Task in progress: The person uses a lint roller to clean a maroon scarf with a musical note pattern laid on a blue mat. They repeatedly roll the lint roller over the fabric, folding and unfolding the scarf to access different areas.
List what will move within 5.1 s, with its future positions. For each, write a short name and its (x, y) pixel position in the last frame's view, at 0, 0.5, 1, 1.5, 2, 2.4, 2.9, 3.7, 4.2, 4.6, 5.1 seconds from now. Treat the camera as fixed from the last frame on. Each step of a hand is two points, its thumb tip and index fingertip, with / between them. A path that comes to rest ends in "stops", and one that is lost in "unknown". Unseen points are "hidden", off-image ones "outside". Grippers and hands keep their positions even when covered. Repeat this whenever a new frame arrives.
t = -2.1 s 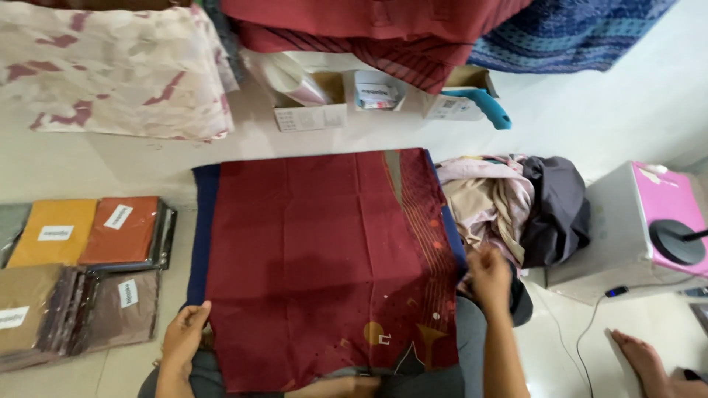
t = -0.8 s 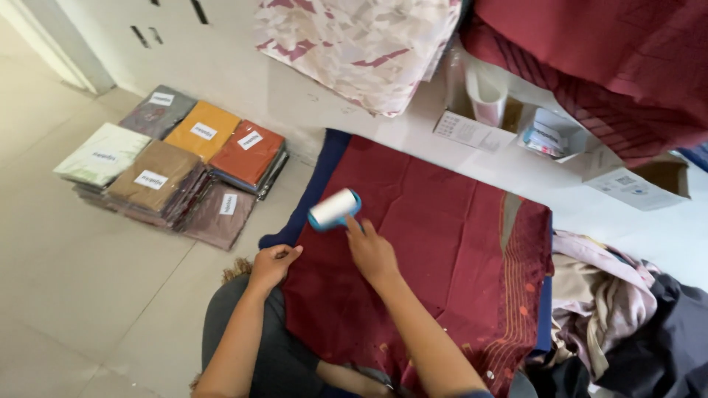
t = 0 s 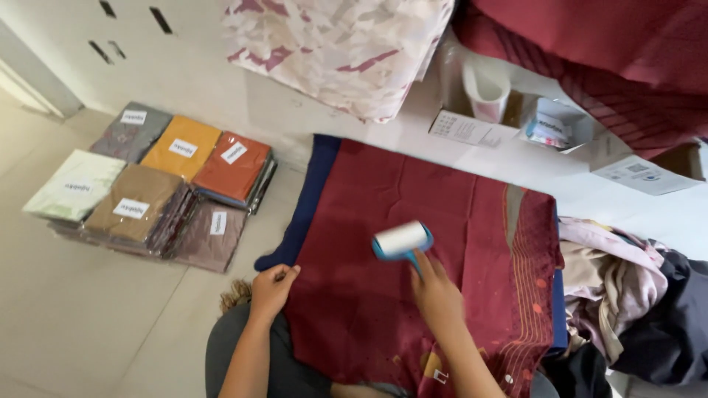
maroon scarf with musical note pattern: (423, 268) (426, 270) (407, 274) (403, 282) (409, 279) (405, 280) (398, 278) (394, 276) (398, 272) (403, 271) (404, 272)
blue-handled lint roller: (406, 248) (384, 196) (443, 259) (433, 217) (480, 279) (473, 204) (517, 330) (532, 295) (673, 244) (677, 166) (696, 184)
left hand: (296, 267)/(294, 287) (295, 268)/(291, 286) (293, 267)/(286, 287) (290, 270)/(287, 285) (288, 269)/(283, 288) (286, 268)/(283, 284) (282, 269)/(278, 284) (279, 267)/(274, 281) (280, 265)/(276, 280) (284, 263)/(280, 282) (298, 278)/(294, 276)
right hand: (412, 273)/(415, 249) (386, 218)/(392, 199) (441, 285)/(452, 262) (433, 244)/(442, 222) (478, 307)/(488, 283) (470, 227)/(481, 208) (511, 364)/(525, 338) (523, 325)/(539, 304) (655, 278)/(673, 258) (676, 179)/(687, 163) (550, 360)/(544, 355)

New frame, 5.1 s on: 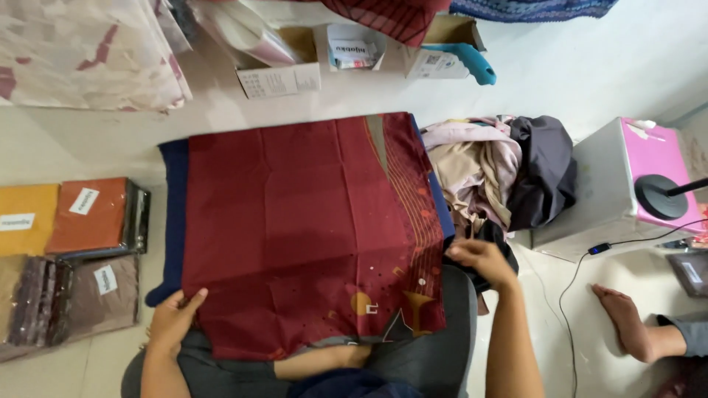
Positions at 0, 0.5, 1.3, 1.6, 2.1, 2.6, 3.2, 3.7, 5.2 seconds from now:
maroon scarf with musical note pattern: (312, 234) (320, 240) (317, 203) (316, 195) (315, 184) (308, 188) (308, 193) (308, 187) (313, 185)
blue-handled lint roller: (462, 54) (462, 54) (462, 54) (462, 54) (462, 54) (462, 54) (468, 38) (252, 216) (310, 199)
left hand: (205, 290)/(204, 289) (204, 307)/(202, 308) (186, 152)/(181, 156) (197, 158)/(191, 162) (298, 177)/(291, 163) (193, 223)/(167, 207) (200, 246)/(192, 246) (198, 250)/(191, 244) (241, 201)/(229, 183)
right hand: (453, 248)/(450, 247) (441, 264)/(439, 258) (427, 119)/(431, 123) (417, 126)/(423, 131) (329, 178)/(333, 168) (432, 178)/(438, 162) (483, 67)/(495, 51) (276, 234)/(264, 217) (327, 224)/(321, 204)

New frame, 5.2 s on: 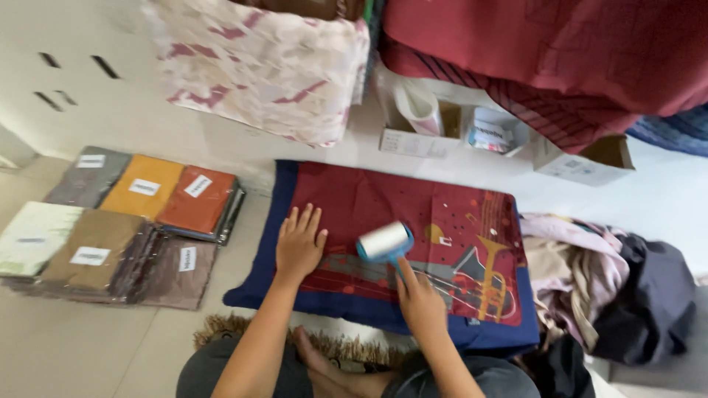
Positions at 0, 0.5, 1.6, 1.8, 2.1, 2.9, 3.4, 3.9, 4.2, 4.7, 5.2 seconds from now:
maroon scarf with musical note pattern: (404, 241) (404, 241) (404, 241) (404, 241) (404, 241) (404, 241) (391, 244) (392, 231) (390, 234) (387, 258) (391, 254)
blue-handled lint roller: (388, 249) (419, 224) (471, 202) (476, 218) (505, 299) (609, 151) (604, 167) stops
left hand: (325, 230)/(319, 209) (337, 240)/(317, 207) (336, 238)/(314, 210) (334, 238)/(314, 210) (331, 238)/(312, 207) (329, 235)/(311, 206) (294, 280)/(296, 264) (273, 250)/(273, 245) (282, 233)/(279, 232) (288, 223)/(285, 219) (279, 237)/(278, 235)
right hand: (397, 278)/(398, 257) (417, 249)/(424, 231) (468, 224)/(473, 207) (475, 239)/(480, 224) (505, 340)/(516, 315) (603, 178)/(616, 157) (520, 304)/(527, 292) (494, 301)/(493, 295) (507, 278)/(504, 274) (496, 255)/(498, 250) (509, 290)/(509, 288)

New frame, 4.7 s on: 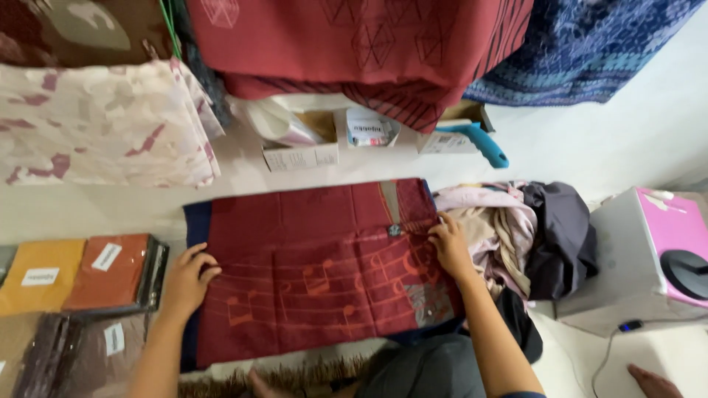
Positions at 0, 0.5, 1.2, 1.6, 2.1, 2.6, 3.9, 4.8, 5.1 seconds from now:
maroon scarf with musical note pattern: (326, 271) (325, 267) (330, 273) (328, 267) (323, 268) (332, 275) (325, 265) (307, 315) (302, 350)
left hand: (217, 266)/(213, 263) (210, 284)/(208, 283) (200, 229)/(202, 229) (222, 216)/(216, 219) (220, 223)/(212, 226) (218, 220)/(213, 222) (211, 209)/(204, 210) (14, 238)/outside outside
right hand: (429, 236)/(430, 231) (445, 266)/(446, 264) (445, 209)/(442, 208) (421, 199)/(424, 195) (425, 192)/(425, 191) (420, 193)/(424, 191) (429, 187)/(430, 187) (543, 157)/(550, 163) (573, 156)/(576, 164)

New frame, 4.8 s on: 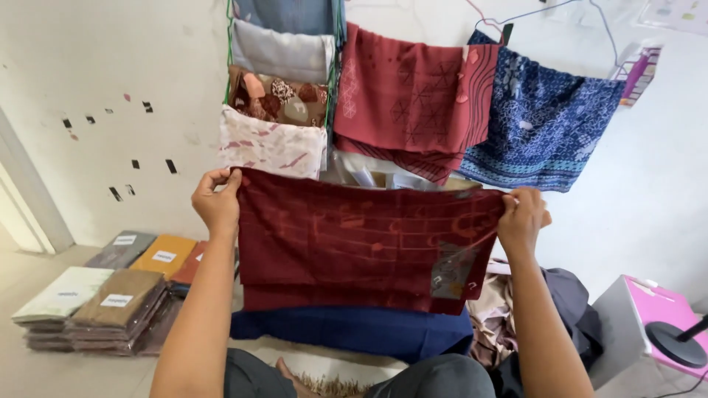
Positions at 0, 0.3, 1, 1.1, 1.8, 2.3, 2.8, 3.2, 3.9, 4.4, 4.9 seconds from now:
maroon scarf with musical note pattern: (363, 245) (360, 253) (388, 229) (371, 245) (362, 290) (361, 295) (360, 296) (363, 267) stops
blue-handled lint roller: (475, 187) (475, 187) (475, 187) (475, 187) (475, 187) (475, 187) (475, 187) (475, 187) (340, 288) (287, 239) (362, 290)
left hand: (243, 172)/(234, 173) (233, 167)/(223, 169) (224, 85)/(216, 93) (250, 122)/(239, 128) (292, 225)/(283, 233) (319, 236)/(315, 229) (302, 245)/(297, 236) (256, 254)/(246, 246) (275, 288)/(276, 285) (273, 293)/(272, 293) (304, 274)/(300, 264)
right hand: (515, 193)/(518, 196) (527, 187)/(529, 191) (586, 127)/(585, 127) (542, 153)/(542, 156) (451, 240)/(454, 244) (409, 249)/(418, 242) (431, 259)/(438, 250) (506, 198)/(504, 197) (361, 308)/(359, 290) (296, 253)/(295, 242) (372, 319)/(369, 301)

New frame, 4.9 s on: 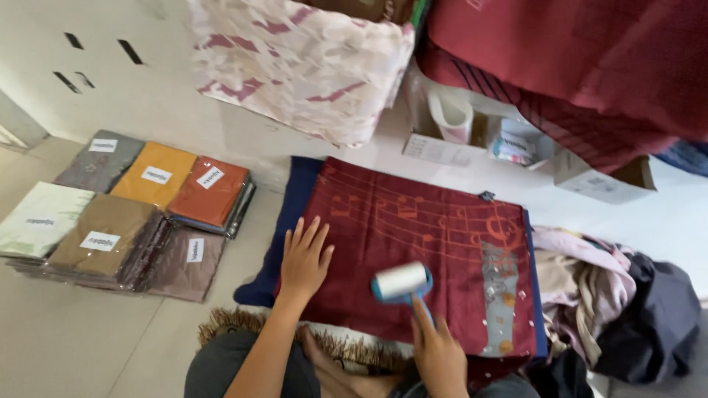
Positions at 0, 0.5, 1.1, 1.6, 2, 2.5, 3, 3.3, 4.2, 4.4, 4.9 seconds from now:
maroon scarf with musical note pattern: (415, 260) (415, 260) (415, 260) (415, 260) (415, 260) (415, 260) (415, 260) (415, 260) (415, 260) (415, 264) (397, 262)
blue-handled lint roller: (405, 289) (379, 203) (434, 240) (446, 289) (478, 271) (480, 270) (506, 260) (509, 216) (631, 197) stops
left hand: (329, 246)/(325, 230) (327, 245)/(318, 225) (327, 248)/(317, 224) (325, 250)/(316, 225) (324, 249)/(314, 224) (319, 250)/(311, 225) (320, 249)/(310, 225) (320, 247)/(310, 222) (318, 222)/(310, 216) (321, 191)/(308, 179) (324, 166)/(301, 157)
right hand: (411, 322)/(410, 299) (380, 231)/(382, 212) (431, 271)/(438, 249) (444, 327)/(453, 299) (472, 304)/(483, 282) (476, 303)/(487, 280) (502, 289)/(512, 272) (512, 238)/(519, 220) (661, 224)/(673, 220) (531, 236)/(543, 228) (501, 221)/(511, 217)

